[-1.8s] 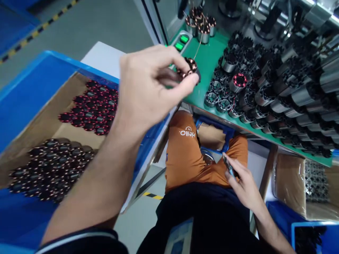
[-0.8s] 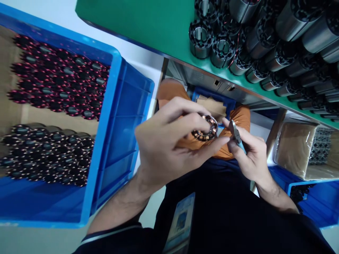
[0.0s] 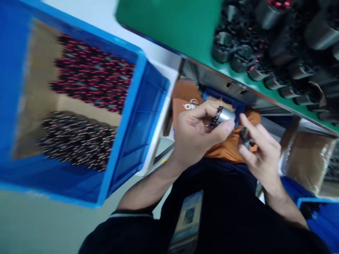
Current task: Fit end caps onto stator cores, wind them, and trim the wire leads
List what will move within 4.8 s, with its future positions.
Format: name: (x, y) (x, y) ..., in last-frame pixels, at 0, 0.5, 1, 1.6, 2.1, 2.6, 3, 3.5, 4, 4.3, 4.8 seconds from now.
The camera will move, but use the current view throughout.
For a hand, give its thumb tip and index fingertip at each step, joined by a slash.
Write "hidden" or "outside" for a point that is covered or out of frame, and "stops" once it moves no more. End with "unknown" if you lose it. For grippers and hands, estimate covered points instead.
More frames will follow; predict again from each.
copper-wound stator: (222, 118) (47, 105) (52, 97) (66, 104) (66, 104) (66, 104) (66, 104) (66, 104) (66, 104) (66, 104) hidden
red-wound stator: (274, 11) hidden hidden outside (255, 126) (226, 134) (226, 133) (238, 119) (245, 117) (235, 112) (42, 123)
blue-handled wire cutters: (245, 137) (242, 138) (240, 138) (244, 145) (263, 148) (248, 147) (248, 147) (245, 139) (249, 137) (250, 134) (237, 134)
left hand: (240, 121)/(230, 125) (56, 106)/(50, 106) (79, 97)/(57, 105) (264, 40)/(278, 16) (264, 139)/(250, 137) (242, 143)/(227, 136) (242, 138)/(226, 135) (242, 130)/(236, 128) (260, 125)/(242, 126) (248, 115)/(234, 118) (64, 118)/(58, 118)

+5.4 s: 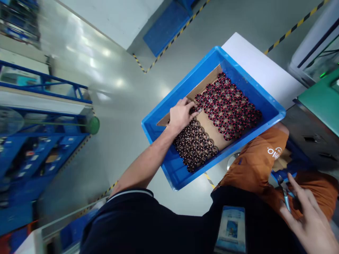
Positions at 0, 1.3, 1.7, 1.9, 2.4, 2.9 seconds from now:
red-wound stator: (193, 109) (199, 98) stops
blue-handled wire cutters: (286, 191) (281, 191) (280, 199) (283, 202) (274, 201) (274, 208)
right hand: (283, 201)/(289, 176) (288, 204)/(277, 179) (285, 207)/(273, 182) (285, 209)/(273, 184) (278, 209)/(263, 185) (276, 214)/(264, 189)

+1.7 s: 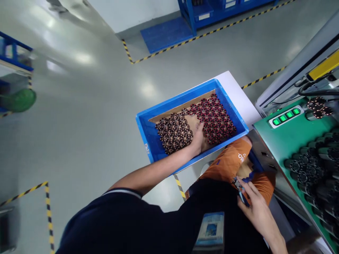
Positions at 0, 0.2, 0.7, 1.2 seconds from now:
blue-handled wire cutters: (239, 190) (241, 191) (235, 191) (235, 196)
left hand: (203, 120)/(203, 119) (207, 122)/(212, 125) (212, 142)/(212, 136) (201, 149)/(202, 147)
right hand: (241, 195)/(236, 178) (241, 196)/(236, 179) (236, 197)/(230, 180) (235, 201)/(230, 183)

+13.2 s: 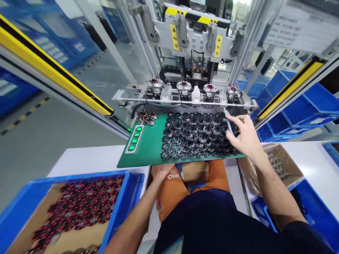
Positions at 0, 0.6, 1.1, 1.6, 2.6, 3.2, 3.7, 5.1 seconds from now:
copper-wound stator: (155, 83) (155, 83) (155, 84) (144, 117) hidden hidden hidden (145, 131)
copper-wound stator: (184, 85) (184, 85) (183, 85) (164, 93) hidden hidden hidden (153, 131)
red-wound stator: (210, 88) hidden hidden hidden (206, 83) (209, 87) (210, 66) (144, 139)
red-wound stator: (233, 91) (233, 91) (233, 91) (233, 91) (233, 91) (233, 90) (240, 145) (152, 138)
right hand: (227, 131)/(225, 116) (196, 89)/(192, 84) (184, 97)/(188, 95) (164, 99)/(168, 101) unknown

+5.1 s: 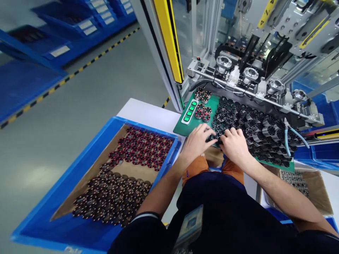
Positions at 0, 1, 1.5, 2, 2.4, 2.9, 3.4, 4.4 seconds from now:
unwound stator core with black end caps: (211, 138) (187, 132) (181, 128) (185, 131) (190, 126) (235, 92) (222, 56) hidden
unwound stator core with black end caps: (220, 141) (199, 138) (206, 128) (202, 133) (205, 124) (260, 91) (252, 70) (247, 73)
left hand: (215, 138)/(215, 135) (191, 132)/(188, 124) (186, 130)/(182, 121) (189, 131)/(186, 123) (193, 131)/(188, 122) (240, 99)/(237, 88) (223, 65)/(223, 49) unknown
right hand: (222, 140)/(223, 141) (195, 139)/(196, 134) (203, 132)/(204, 123) (197, 134)/(199, 128) (200, 132)/(205, 120) (258, 100)/(259, 81) (248, 74)/(254, 67) (241, 90)/(246, 79)

